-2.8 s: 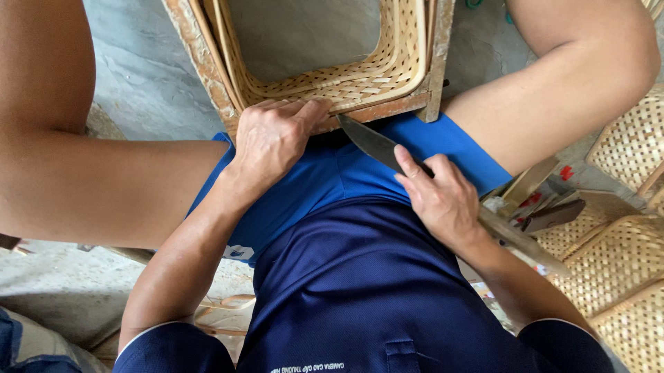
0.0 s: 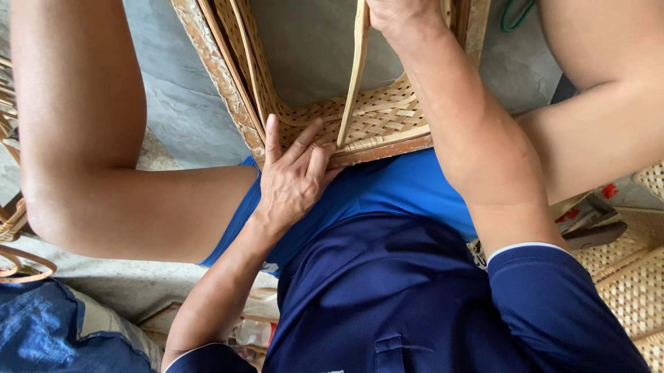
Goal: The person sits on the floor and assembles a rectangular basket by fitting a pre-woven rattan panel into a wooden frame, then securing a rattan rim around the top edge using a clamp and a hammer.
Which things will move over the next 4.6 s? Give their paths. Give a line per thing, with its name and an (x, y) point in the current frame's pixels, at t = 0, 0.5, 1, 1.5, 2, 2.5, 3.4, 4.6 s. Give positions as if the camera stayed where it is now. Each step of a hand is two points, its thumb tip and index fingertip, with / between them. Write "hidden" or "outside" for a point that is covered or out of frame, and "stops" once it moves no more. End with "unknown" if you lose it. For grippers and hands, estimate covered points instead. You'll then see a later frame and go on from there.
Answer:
curved bamboo strip: (357, 64) (349, 4) outside outside (249, 7) (232, 5) (238, 5) (378, 18)
left hand: (340, 170)/(327, 148) (339, 166)/(333, 139) (338, 166)/(332, 138) (339, 155)/(328, 163) (279, 143)/(278, 139) (272, 140)/(268, 139) (265, 150)/(264, 144) (244, 165)/(250, 159)

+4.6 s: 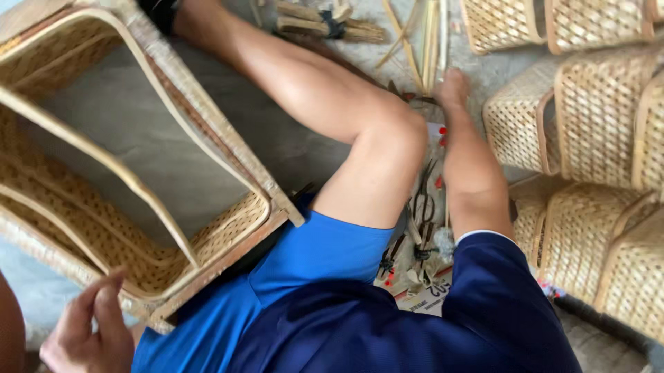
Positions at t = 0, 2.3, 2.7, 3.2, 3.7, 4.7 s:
straight pale bamboo strip: (443, 44) (212, 155) (192, 132) (195, 135) (180, 128) (194, 148)
left hand: (101, 289)/(111, 282) (241, 205)/(232, 203) (242, 199)/(233, 198) (251, 206)/(235, 201) (241, 211)/(229, 205) (126, 271)/(80, 255)

